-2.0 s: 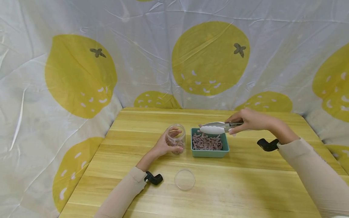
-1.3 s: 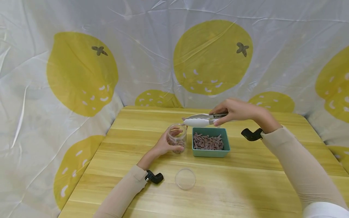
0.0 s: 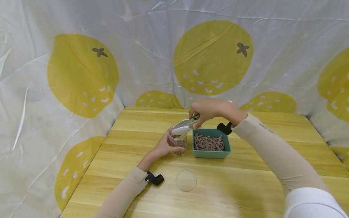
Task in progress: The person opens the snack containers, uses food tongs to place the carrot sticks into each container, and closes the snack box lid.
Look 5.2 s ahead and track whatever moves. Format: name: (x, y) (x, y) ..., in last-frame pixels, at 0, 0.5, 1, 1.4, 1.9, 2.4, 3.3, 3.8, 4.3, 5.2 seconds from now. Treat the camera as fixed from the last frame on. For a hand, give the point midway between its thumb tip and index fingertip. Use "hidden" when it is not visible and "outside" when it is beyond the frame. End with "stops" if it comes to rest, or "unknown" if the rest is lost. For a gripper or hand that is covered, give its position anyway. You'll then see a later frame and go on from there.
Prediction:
metal tongs with white tips: (190, 124) (189, 123) (189, 123) (196, 121) (215, 125) (220, 133) (218, 138) (218, 139) (219, 136) (216, 138)
right hand: (189, 126) (188, 127) (188, 126) (194, 122) (212, 126) (218, 133) (215, 139) (215, 139) (216, 138) (213, 140)

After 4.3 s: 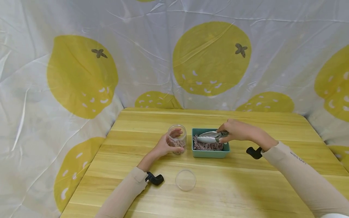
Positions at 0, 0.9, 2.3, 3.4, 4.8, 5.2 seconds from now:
metal tongs with white tips: (218, 136) (215, 138) (219, 136) (222, 132) (209, 115) (198, 116)
bunch of purple snack sticks: hidden hidden (198, 137) (199, 133) (185, 119) (175, 120)
right hand: (215, 138) (212, 139) (217, 137) (220, 134) (209, 116) (197, 117)

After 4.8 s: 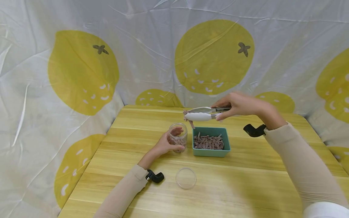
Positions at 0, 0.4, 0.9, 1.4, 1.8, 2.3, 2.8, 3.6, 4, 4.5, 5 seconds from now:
metal tongs with white tips: (211, 113) (200, 115) (196, 119) (194, 121) (192, 122) (191, 123) (192, 125) (192, 125) (198, 121) (215, 123) (221, 132)
bunch of purple snack sticks: (188, 117) (177, 119) (174, 124) (174, 126) (173, 128) (173, 129) (176, 131) hidden hidden hidden hidden
right hand: (211, 115) (199, 116) (195, 120) (193, 122) (192, 123) (190, 124) (190, 127) (190, 128) (197, 122) (213, 124) (219, 132)

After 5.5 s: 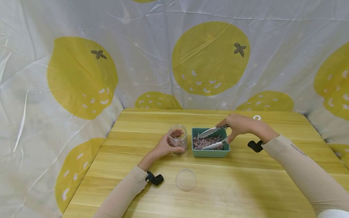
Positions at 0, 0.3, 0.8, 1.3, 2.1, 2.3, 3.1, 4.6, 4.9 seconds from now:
metal tongs with white tips: (220, 136) (220, 137) (219, 138) (218, 135) (216, 140) (215, 140) (216, 139) (223, 125) (218, 120)
bunch of purple snack sticks: hidden hidden hidden hidden hidden (197, 143) (197, 141) (198, 129) (193, 125)
right hand: (218, 135) (218, 137) (218, 139) (217, 135) (214, 140) (214, 140) (215, 139) (221, 126) (217, 121)

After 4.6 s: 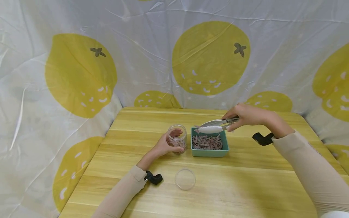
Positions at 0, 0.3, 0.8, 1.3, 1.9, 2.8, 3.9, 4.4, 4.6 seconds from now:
metal tongs with white tips: (222, 125) (218, 120) (206, 118) (197, 121) (192, 123) (191, 123) (224, 131) (224, 136) (224, 136)
bunch of purple snack sticks: (198, 129) (193, 125) (182, 125) (174, 129) (173, 132) hidden hidden hidden hidden
right hand: (221, 126) (217, 121) (205, 120) (196, 122) (191, 124) (189, 124) (221, 132) (222, 136) (222, 137)

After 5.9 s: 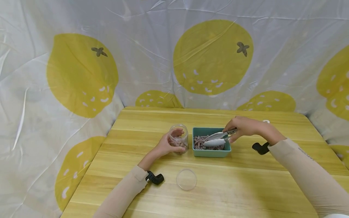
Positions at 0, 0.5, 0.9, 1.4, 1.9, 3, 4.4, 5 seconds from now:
metal tongs with white tips: (225, 137) (227, 133) (228, 131) (227, 126) (220, 120) (200, 121) (198, 121) (212, 120)
bunch of purple snack sticks: (204, 142) (204, 139) (203, 136) (200, 130) (192, 124) (178, 131) (177, 139) (177, 139)
right hand: (223, 138) (225, 134) (226, 132) (226, 127) (218, 121) (199, 122) (196, 122) (211, 120)

